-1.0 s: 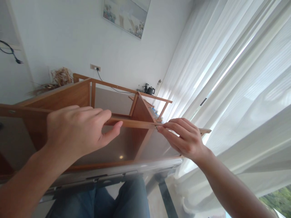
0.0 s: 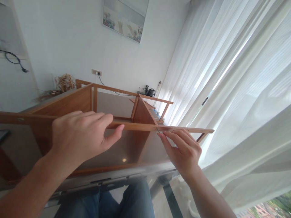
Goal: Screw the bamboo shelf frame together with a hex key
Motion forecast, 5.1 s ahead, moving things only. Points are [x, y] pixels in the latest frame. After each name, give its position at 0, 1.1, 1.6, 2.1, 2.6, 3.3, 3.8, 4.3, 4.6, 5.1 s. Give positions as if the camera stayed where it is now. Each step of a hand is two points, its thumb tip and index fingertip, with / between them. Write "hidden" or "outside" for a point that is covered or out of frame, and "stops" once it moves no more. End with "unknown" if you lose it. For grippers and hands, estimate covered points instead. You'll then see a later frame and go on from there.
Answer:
bamboo shelf frame: [126, 126] [127, 126] [118, 127] [121, 123] [121, 115] [122, 113] [122, 118] stops
small metal hex key: [159, 130] [160, 132] [155, 154] [146, 169] [143, 160] [143, 158] [143, 162] [141, 162] stops
left hand: [116, 127]/[102, 130] [118, 128]/[101, 129] [110, 153]/[111, 149] [124, 167]/[122, 166] [124, 160]/[122, 159] [125, 159]/[122, 158] [126, 162]/[124, 162] [125, 160]/[123, 159] stops
right hand: [163, 135]/[163, 137] [162, 137]/[160, 138] [158, 157]/[157, 159] [149, 173]/[146, 171] [147, 166]/[143, 164] [147, 164]/[144, 160] [148, 167]/[142, 165] [145, 164]/[140, 161] [143, 161]/[141, 159] [142, 161]/[140, 161]

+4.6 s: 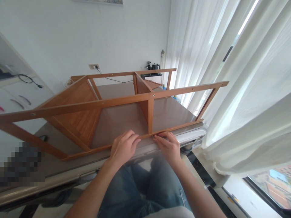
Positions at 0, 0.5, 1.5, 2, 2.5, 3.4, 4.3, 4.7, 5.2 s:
bamboo shelf frame: [125, 103] [124, 104] [128, 107] [128, 107] [129, 107] [126, 106] [123, 109] [125, 109] [128, 110]
small metal hex key: [153, 138] [153, 138] [157, 145] [156, 146] [156, 146] [156, 144] [167, 111] [163, 103] [161, 103]
left hand: [139, 138]/[138, 138] [138, 139]/[138, 140] [140, 146]/[139, 145] [140, 146]/[139, 144] [140, 146]/[139, 145] [140, 146]/[139, 144] [152, 139]/[149, 136] [154, 138]/[150, 137] [155, 139]/[151, 139]
right hand: [157, 138]/[154, 137] [157, 139]/[154, 139] [160, 147]/[158, 145] [159, 148]/[156, 146] [159, 148]/[157, 147] [159, 149]/[155, 147] [175, 118]/[169, 115] [172, 109]/[163, 106] [174, 109]/[165, 105]

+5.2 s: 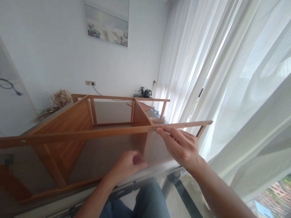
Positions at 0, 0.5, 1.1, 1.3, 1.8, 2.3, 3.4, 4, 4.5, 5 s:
bamboo shelf frame: [122, 131] [122, 131] [123, 131] [123, 131] [123, 131] [123, 131] [123, 129] [123, 124] stops
small metal hex key: [156, 129] [154, 129] [155, 129] [155, 130] [156, 131] [155, 131] [148, 171] [146, 164] stops
left hand: [146, 164]/[142, 164] [146, 165]/[142, 164] [146, 164]/[142, 163] [146, 164]/[142, 163] [146, 164]/[142, 164] [145, 165]/[141, 164] [139, 169]/[138, 170] [139, 165]/[136, 167] stops
right hand: [165, 135]/[159, 132] [163, 134]/[159, 132] [162, 134]/[160, 131] [163, 134]/[161, 131] [162, 134]/[160, 135] [163, 135]/[157, 133] [157, 176]/[148, 173] [156, 170]/[148, 167] [154, 169]/[148, 168] [151, 168]/[149, 168]

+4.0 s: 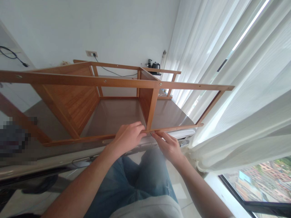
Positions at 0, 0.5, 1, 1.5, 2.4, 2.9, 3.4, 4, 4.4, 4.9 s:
bamboo shelf frame: [128, 95] [129, 95] [129, 95] [128, 95] [129, 95] [129, 97] [127, 101] stops
small metal hex key: [151, 133] [151, 133] [151, 131] [151, 132] [151, 133] [151, 135] [154, 126] [158, 111] [163, 96] [161, 94]
left hand: [145, 133]/[142, 135] [145, 133]/[142, 134] [145, 132]/[141, 134] [145, 133]/[142, 134] [145, 133]/[143, 134] [145, 135]/[143, 136] [144, 136]/[143, 139] [146, 133]/[144, 132] [154, 125]/[150, 124] [153, 127]/[150, 125]
right hand: [160, 138]/[153, 135] [158, 137]/[152, 136] [156, 136]/[153, 136] [156, 137]/[153, 135] [156, 137]/[153, 135] [156, 138]/[153, 137] [155, 142]/[151, 139] [173, 125]/[166, 122] [172, 102]/[167, 99] [172, 98]/[165, 97]

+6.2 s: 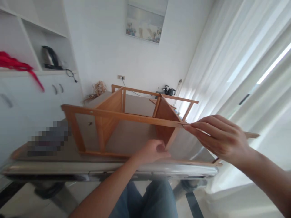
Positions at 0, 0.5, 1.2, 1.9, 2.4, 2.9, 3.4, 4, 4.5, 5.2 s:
bamboo shelf frame: [140, 120] [140, 120] [147, 121] [146, 120] [147, 120] [147, 120] [147, 121] [146, 121] [146, 119] [150, 108]
small metal hex key: [184, 125] [180, 127] [186, 128] [186, 127] [186, 127] [187, 127] [186, 127] [192, 166] [178, 173] [170, 144]
left hand: [171, 156]/[164, 153] [172, 159]/[162, 153] [170, 155]/[164, 153] [170, 155]/[165, 153] [170, 155]/[165, 153] [170, 155]/[164, 153] [169, 156]/[165, 153] [163, 164]/[160, 157] [155, 159]/[152, 160] [157, 141]/[154, 141]
right hand: [192, 133]/[186, 133] [190, 141]/[187, 130] [193, 132]/[191, 129] [192, 132]/[192, 129] [191, 133]/[191, 128] [191, 132]/[191, 129] [195, 132]/[189, 130] [193, 169]/[192, 166] [180, 176]/[178, 175] [176, 150]/[171, 148]

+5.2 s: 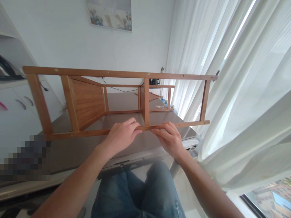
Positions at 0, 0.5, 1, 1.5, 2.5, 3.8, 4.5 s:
bamboo shelf frame: [126, 100] [123, 99] [124, 98] [124, 99] [123, 102] [127, 110] [125, 114]
small metal hex key: [151, 129] [150, 127] [149, 126] [152, 127] [151, 132] [149, 146] [153, 113]
left hand: [140, 129]/[138, 130] [140, 129]/[138, 129] [140, 128]/[138, 129] [140, 128]/[138, 129] [140, 131]/[139, 131] [139, 147]/[138, 151] [146, 137]/[144, 135]
right hand: [157, 132]/[152, 132] [156, 128]/[151, 129] [155, 126]/[150, 128] [154, 129]/[152, 128] [154, 132]/[153, 132] [157, 153]/[151, 151] [163, 119]/[156, 115]

